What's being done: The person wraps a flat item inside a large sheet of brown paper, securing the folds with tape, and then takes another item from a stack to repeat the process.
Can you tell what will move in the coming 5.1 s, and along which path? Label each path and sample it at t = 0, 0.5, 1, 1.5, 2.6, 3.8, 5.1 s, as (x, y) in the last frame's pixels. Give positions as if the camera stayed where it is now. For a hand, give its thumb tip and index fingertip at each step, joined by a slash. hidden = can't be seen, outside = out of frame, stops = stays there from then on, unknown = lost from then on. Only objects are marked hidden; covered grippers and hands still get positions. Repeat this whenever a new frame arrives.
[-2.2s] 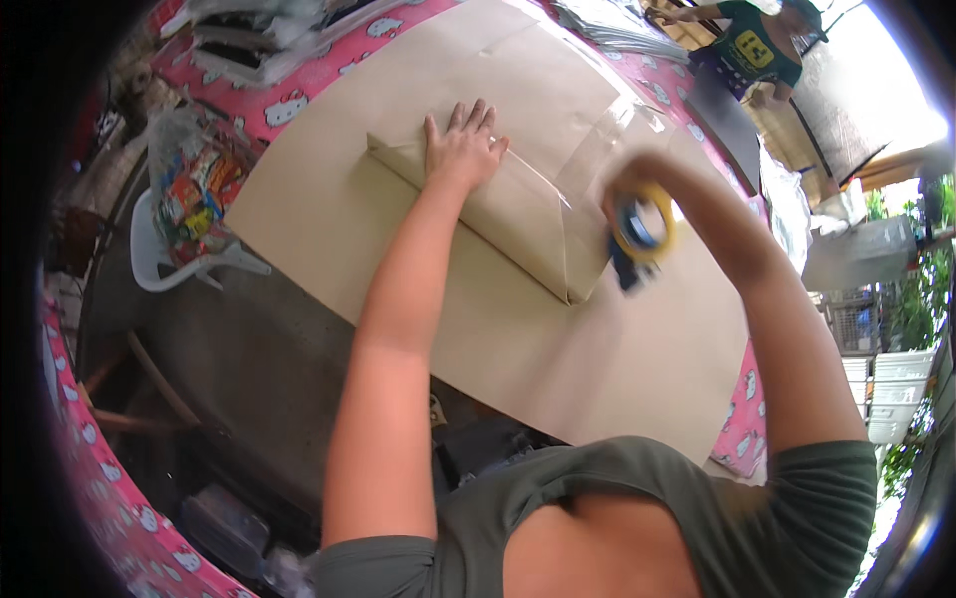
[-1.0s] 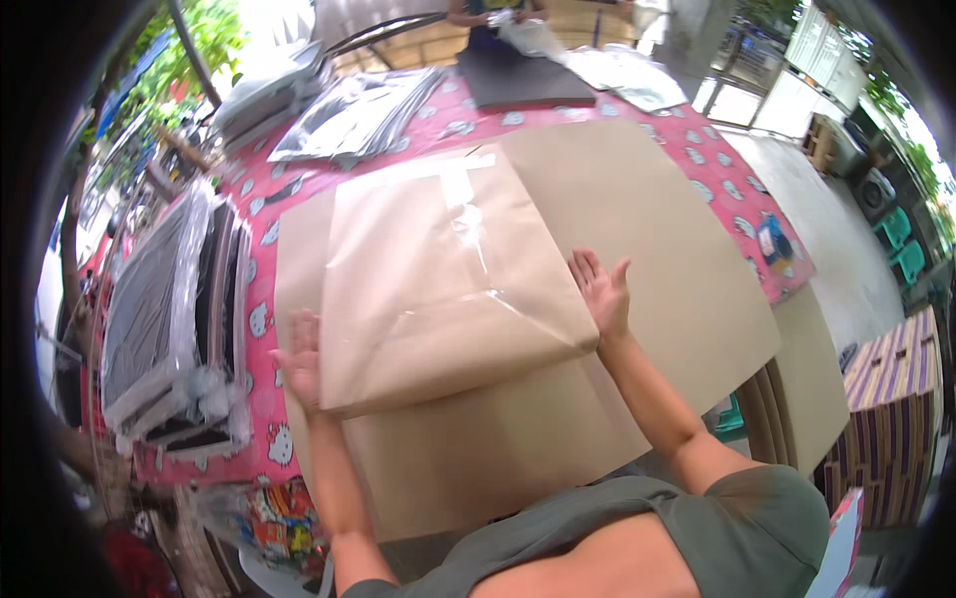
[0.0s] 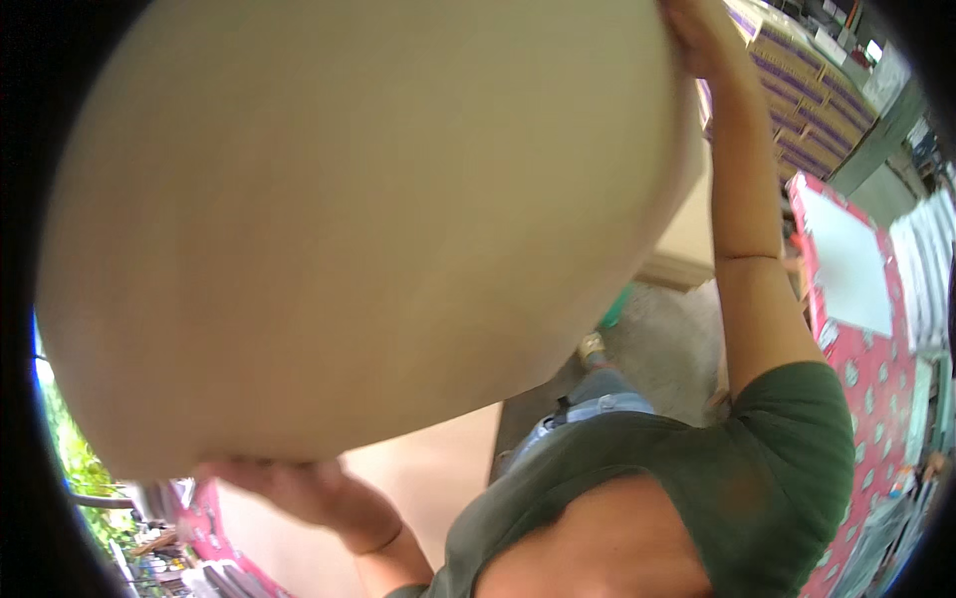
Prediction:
brown paper-wrapped package: (373, 224) (624, 83) (620, 104) (402, 286) stops
black panel in clear plastic: outside outside outside outside outside outside (237, 549)
left hand: (268, 419)/(254, 387) (561, 196)/(553, 220) (575, 219)/(549, 236) (503, 334)/(514, 345) outside outside (338, 592)/(324, 540)
right hand: outside (635, 81)/(656, 92) (618, 123)/(633, 115) (600, 115)/(605, 100) (336, 568)/(338, 560) outside unknown

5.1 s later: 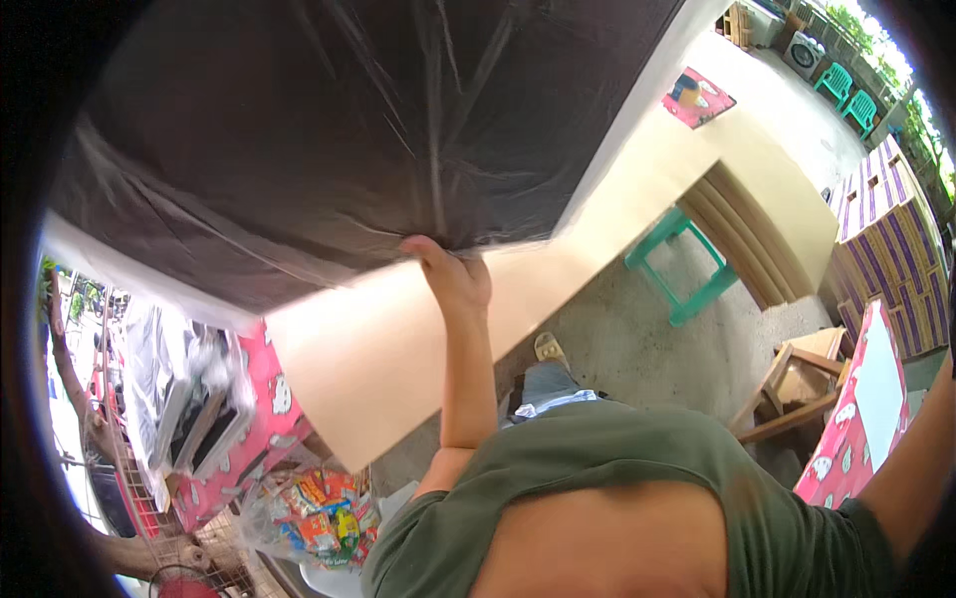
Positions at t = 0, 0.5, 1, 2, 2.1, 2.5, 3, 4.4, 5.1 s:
black panel in clear plastic: (358, 127) (375, 122) (389, 118) (432, 115) (430, 123) (482, 177) (466, 170) (520, 87) hidden
large brown paper sheet: (433, 336) (433, 336) (433, 336) (433, 336) (433, 336) (433, 336) (433, 336) (473, 134) (470, 193)
left hand: (392, 251)/(421, 212) (297, 183)/(235, 192) (359, 141)/(288, 161) (386, 220)/(361, 223) (387, 211)/(366, 223) (416, 228)/(404, 250) (387, 242)/(368, 262) (584, 188)/(572, 190) (348, 240)/(334, 239)

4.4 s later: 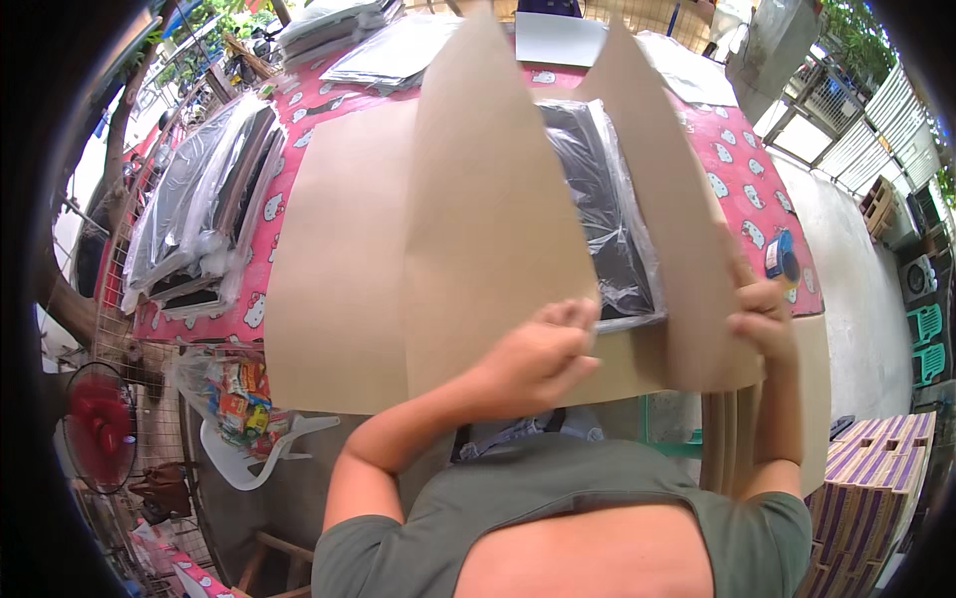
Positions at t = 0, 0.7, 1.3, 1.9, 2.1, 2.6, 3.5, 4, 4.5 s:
large brown paper sheet: (500, 247) (524, 242) (549, 235) (555, 226) (547, 225) (535, 205) (545, 215) (553, 222) (554, 222)
left hand: (576, 362)/(566, 352) (395, 210)/(387, 199) (501, 254)/(467, 247) (533, 231)/(527, 199) (545, 233)/(532, 199) (558, 235)/(538, 204) (484, 243)/(448, 239) (517, 214)/(492, 190) (532, 198)/(513, 174)
right hand: (727, 324)/(725, 327) (643, 167)/(655, 172) (610, 131)/(613, 133) (576, 205)/(587, 203) (566, 202)/(578, 204) (546, 202)/(565, 202) (547, 198)/(570, 196) (545, 194)/(568, 193) (537, 206)/(556, 210)

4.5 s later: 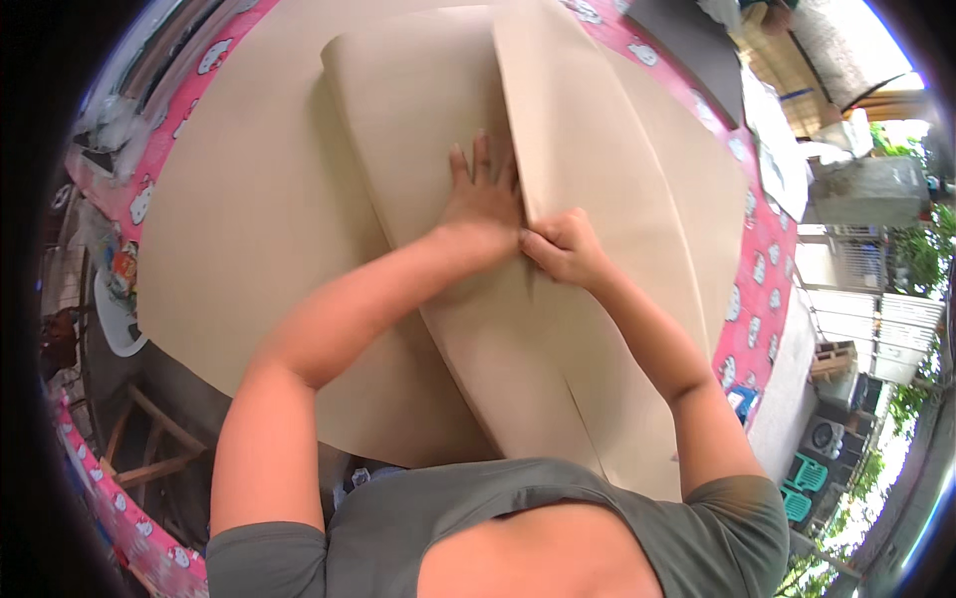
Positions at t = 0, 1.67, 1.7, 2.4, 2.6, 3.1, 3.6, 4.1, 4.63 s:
blue tape dispenser: (741, 404) (526, 241) (540, 274) (698, 521) (754, 421) (446, 65) (749, 297) (739, 321) (739, 321)
large brown paper sheet: (538, 254) (535, 285) (527, 277) (541, 255) (550, 257) (569, 275) (570, 317) (561, 324) (504, 321)
left hand: (529, 208)/(525, 156) (472, 82)/(444, 77) (473, 84)/(444, 76) (470, 77)/(438, 29) (549, 300)/(560, 235) (581, 463)/(591, 404) (451, 383)/(439, 363) (446, 335)/(412, 292) (328, 287)/(320, 279)
right hand: (528, 235)/(550, 252) (517, 254)/(534, 194) (539, 306)/(557, 240) (698, 502)/(703, 489) (752, 450)/(781, 419) (446, 111)/(489, 61) (728, 301)/(752, 283) (682, 296)/(674, 298) (612, 383)/(604, 380)

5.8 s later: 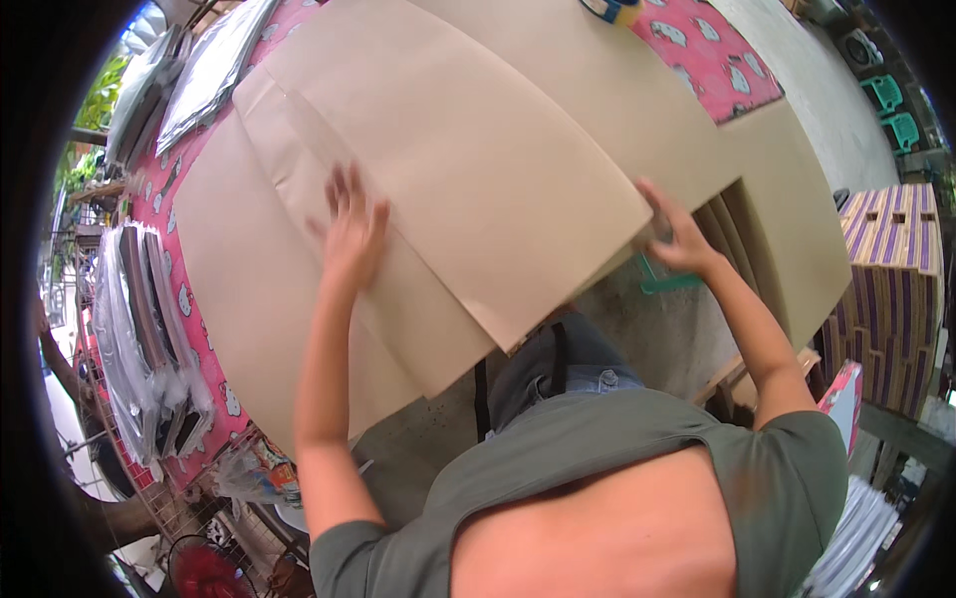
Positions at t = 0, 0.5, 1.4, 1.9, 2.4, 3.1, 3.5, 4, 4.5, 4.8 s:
large brown paper sheet: (441, 187) (410, 213) (426, 192) (445, 177) (419, 181) (416, 197) (409, 189) (396, 161) (412, 166) (385, 169)
left hand: (391, 214)/(357, 180) (419, 199)/(408, 159) (388, 299)/(326, 280) (397, 300)/(344, 316) (367, 294)/(384, 304) (355, 257)/(335, 252) (420, 276)/(373, 242) (452, 256)/(402, 202) (449, 252)/(406, 202) (436, 250)/(404, 201)
right hand: (643, 243)/(642, 180) (467, 351)/(459, 310) (647, 201)/(640, 178) (563, 170)/(576, 120) (563, 134)/(569, 154) (515, 170)/(494, 131) (466, 245)/(413, 186) (548, 176)/(505, 132) (578, 177)/(582, 122) (540, 172)/(522, 159)

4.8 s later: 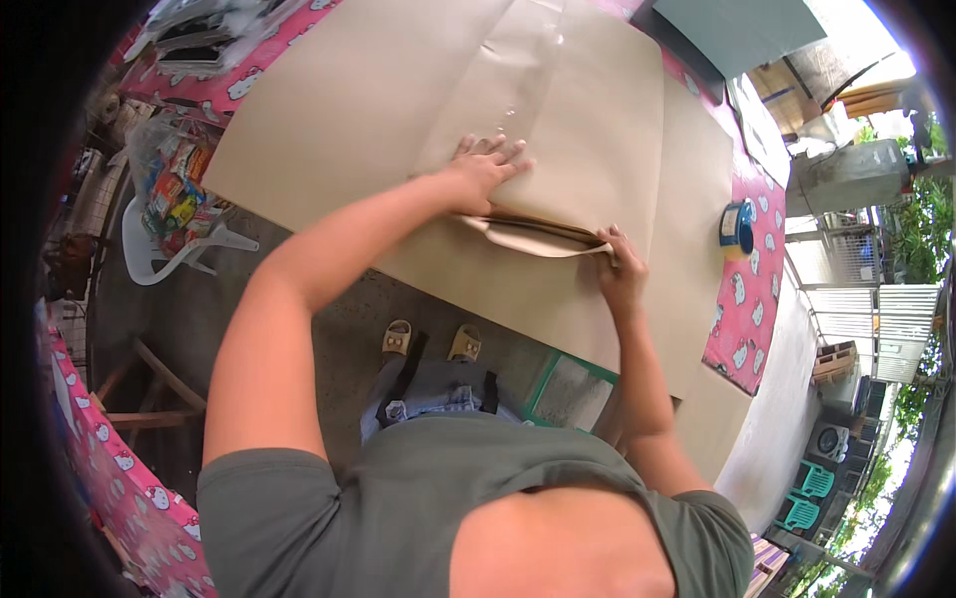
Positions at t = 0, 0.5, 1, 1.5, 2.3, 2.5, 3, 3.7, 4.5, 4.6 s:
blue tape dispenser: (736, 230) (736, 230) (736, 230) (729, 186) (667, 191) (725, 253) (730, 278) stops
large brown paper sheet: (560, 135) (547, 115) (566, 130) (548, 145) (552, 142) (590, 137) (545, 106) (496, 129) (527, 131) (516, 140)
left hand: (497, 208)/(526, 161) (483, 189)/(470, 167) (457, 179)/(401, 127) (456, 171)/(371, 154) (503, 145)/(480, 104) (531, 142)/(498, 106) (597, 212)/(608, 183) (427, 108)/(391, 95) (483, 107)/(482, 82) (482, 109)/(486, 94)
right hand: (601, 252)/(607, 233) (598, 220)/(622, 216) (497, 127)/(534, 92) (717, 182)/(728, 165) (663, 188)/(647, 182) (687, 223)/(686, 221) (682, 219)/(719, 203) (584, 60)/(592, 71) (480, 223)/(493, 202) (407, 264)/(421, 241)

